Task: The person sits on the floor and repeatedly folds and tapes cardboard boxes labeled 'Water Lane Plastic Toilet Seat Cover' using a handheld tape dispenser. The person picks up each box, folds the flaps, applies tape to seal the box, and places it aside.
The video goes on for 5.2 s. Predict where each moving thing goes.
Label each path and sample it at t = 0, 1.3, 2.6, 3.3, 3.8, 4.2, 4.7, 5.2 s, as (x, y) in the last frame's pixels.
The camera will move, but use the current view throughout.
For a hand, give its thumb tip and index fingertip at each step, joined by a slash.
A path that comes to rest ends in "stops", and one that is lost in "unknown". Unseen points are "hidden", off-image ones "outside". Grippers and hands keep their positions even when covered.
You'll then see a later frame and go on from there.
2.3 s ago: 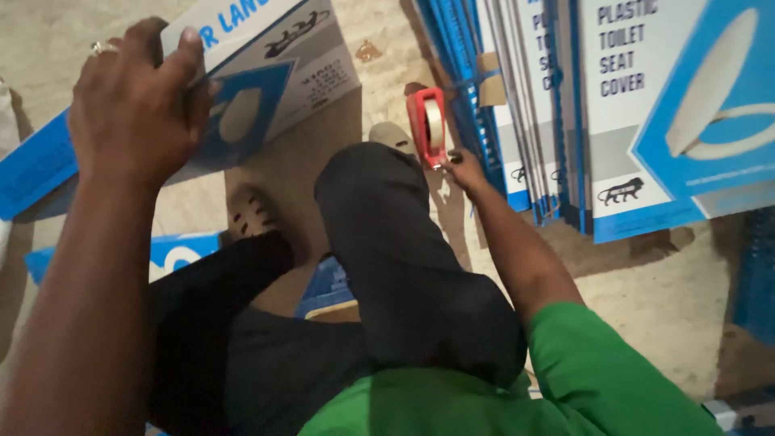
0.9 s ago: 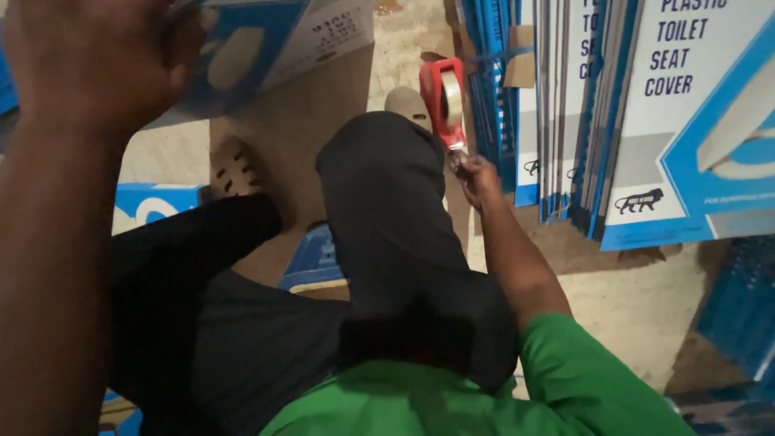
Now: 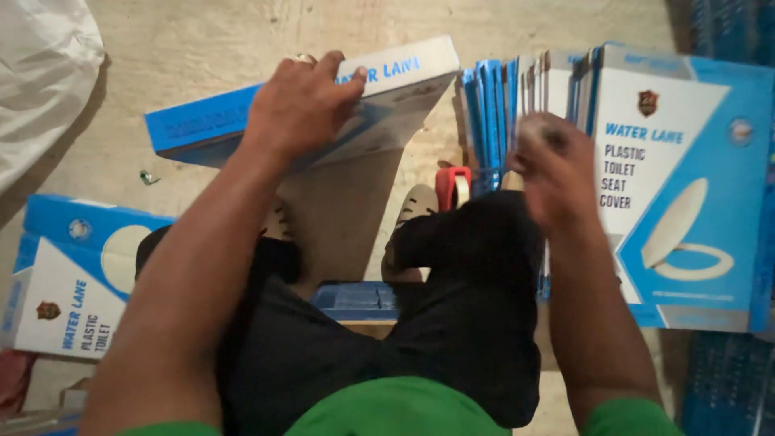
blue and white toilet seat cover box: (321, 115) (310, 115) (380, 78) (365, 88) (354, 100) (343, 105) (331, 105) (376, 83)
left hand: (352, 104)/(361, 74) (350, 101)/(359, 79) (302, 114)/(309, 84) (280, 118)/(280, 102) (281, 117)/(287, 100) (272, 118)/(281, 100) (270, 121)/(269, 105) (307, 105)/(292, 85)
right hand: (529, 136)/(529, 130) (425, 110)/(456, 44) (519, 180)/(524, 165) (471, 215)/(475, 211) (468, 202)/(481, 211) (475, 210)/(477, 219) (482, 218)/(483, 220) (500, 227)/(501, 227)

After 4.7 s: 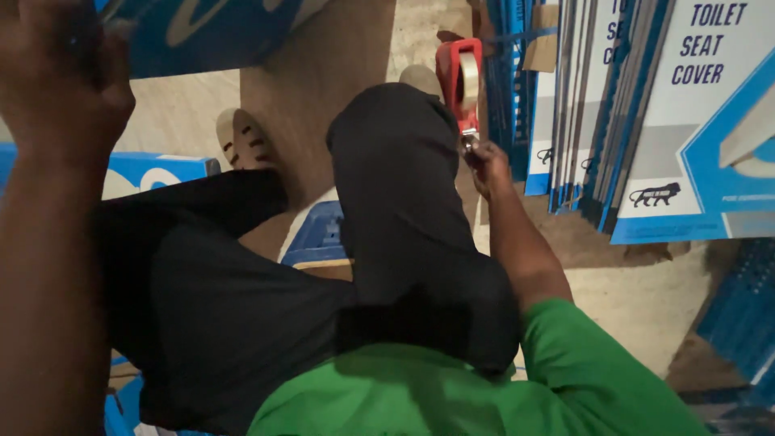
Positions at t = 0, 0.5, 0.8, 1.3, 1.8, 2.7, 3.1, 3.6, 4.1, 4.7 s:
blue and white toilet seat cover box: (200, 30) outside outside outside outside outside outside outside outside (14, 308)
left hand: (105, 72)/(82, 49) (146, 40)/(99, 11) (141, 45)/(91, 13) (124, 40)/(76, 7) (141, 59)/(64, 6) (131, 37)/outside outside (155, 239)/(154, 226) (160, 218)/(184, 199) (177, 216)/(185, 200)
right hand: (474, 145)/(475, 147) (491, 161)/(492, 161) (449, 64)/(463, 68) outside outside (356, 20)/outside (371, 106)/(387, 75) (373, 121)/(383, 93) (383, 116)/(390, 87) (395, 95)/(400, 73)

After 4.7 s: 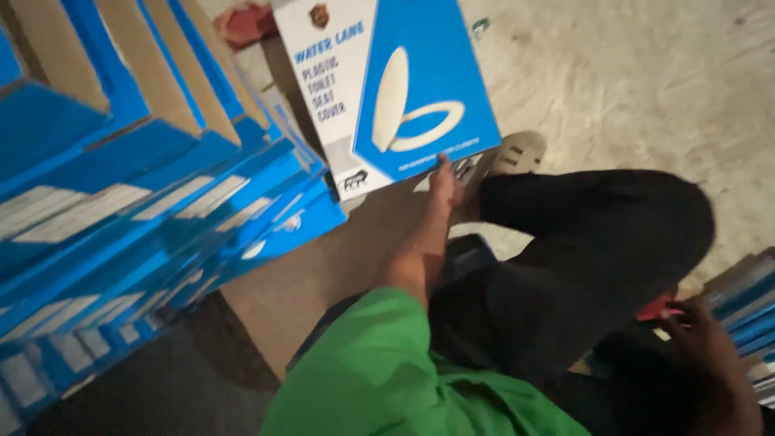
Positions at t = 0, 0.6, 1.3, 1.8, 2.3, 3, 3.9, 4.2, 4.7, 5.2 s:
blue and white toilet seat cover box: (385, 85) (399, 101) (425, 127) stops
stack of open-ended blue cardboard boxes: (139, 157) (139, 157) (142, 226) (157, 213) (183, 197) (197, 170) (185, 169) (199, 170) (195, 199) (318, 176)
left hand: (443, 147)/(455, 146) (388, 150)/(385, 151) (329, 184)/(326, 162) (333, 196)/(331, 173) (343, 195)/(350, 167) (358, 206)/(351, 189) (364, 211)/(357, 197) (361, 209)/(354, 190) (361, 209)/(350, 202) (451, 230)/(447, 228)
right hand: (661, 312)/(671, 304) (693, 314)/(706, 304) (684, 327)/(696, 319) (694, 332)/(704, 323) (678, 352)/(682, 349) (657, 354)/(654, 353) (671, 338)/(675, 337) (673, 336)/(673, 335) (676, 334)/(678, 335) (762, 385)/outside

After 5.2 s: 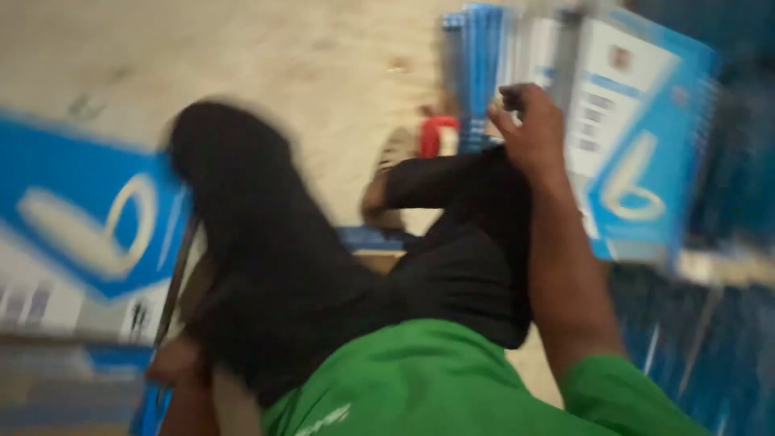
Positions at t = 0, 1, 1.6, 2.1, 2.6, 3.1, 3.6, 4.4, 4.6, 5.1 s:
blue and white toilet seat cover box: (636, 139) outside (646, 24) (449, 95) (441, 95) (425, 87) (428, 81) (437, 67) (432, 62) (445, 47)
left hand: (264, 235)/(262, 236) (281, 77)/(275, 78) (332, 15)/outside (284, 4)/outside outside (315, 18)/outside (327, 57)/outside (325, 55)/outside (324, 57)/outside (307, 44)/outside
right hand: (497, 114)/(511, 100) outside (737, 139)/(730, 109) (615, 57)/(563, 74) (458, 96)/(489, 32) (450, 106)/(473, 45) (409, 71)/(409, 29) (372, 51)/(364, 18) (345, 36)/(312, 16) (582, 47)/outside

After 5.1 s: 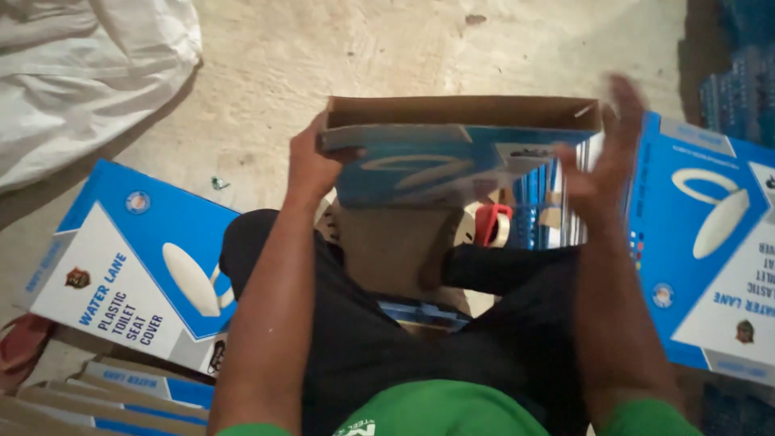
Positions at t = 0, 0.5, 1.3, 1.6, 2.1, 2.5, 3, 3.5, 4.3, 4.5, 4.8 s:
blue and white toilet seat cover box: (454, 151) (441, 149) (427, 148) (433, 151) (446, 146) (435, 155) (438, 162) (457, 166) (467, 155) (458, 159) (456, 142)
left hand: (361, 152)/(343, 116) (345, 142)/(337, 119) (335, 123)/(317, 95) (337, 125)/(315, 105) (348, 107)/(318, 94) (364, 119)/(335, 111) (355, 132)/(361, 108) (420, 172)/(439, 117) (482, 149)/(513, 132) (468, 142)/(505, 125) (450, 132)/(477, 113)
right hand: (554, 148)/(604, 92) (550, 161)/(564, 128) (532, 157)/(548, 134) (554, 137)/(547, 134) (545, 131)/(580, 111) (507, 121)/(513, 108) (462, 150)/(471, 126) (506, 166)/(529, 120) (599, 144)/(628, 102) (583, 219)/(569, 217) (501, 282)/(506, 277)

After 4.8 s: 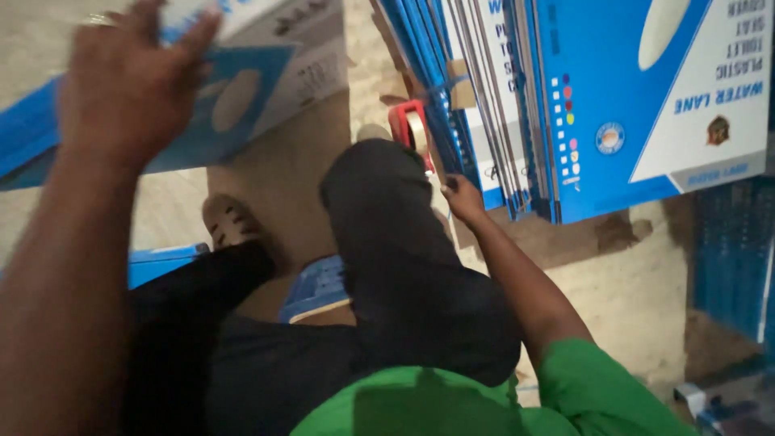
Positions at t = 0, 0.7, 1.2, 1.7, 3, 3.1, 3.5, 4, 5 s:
blue and white toilet seat cover box: (212, 91) (223, 96) (226, 97) (229, 98) (179, 82) (170, 84) (180, 89) (187, 80) (185, 92)
left hand: (195, 78)/(207, 33) (182, 82)/(191, 50) (170, 83)/(170, 75) (171, 82)/(165, 77) (198, 61)/(216, 7) (193, 65)/(219, 13) (171, 68)/(219, 28) (185, 73)/(226, 28) (202, 92)/(192, 17)
right hand: (441, 186)/(447, 177) (422, 166)/(426, 169) (422, 165)/(432, 171) (428, 163)/(427, 167) (471, 60)/(468, 57) (391, 27)/(394, 25) (297, 3)/(311, 17) (298, 20)/outside (318, 31)/outside

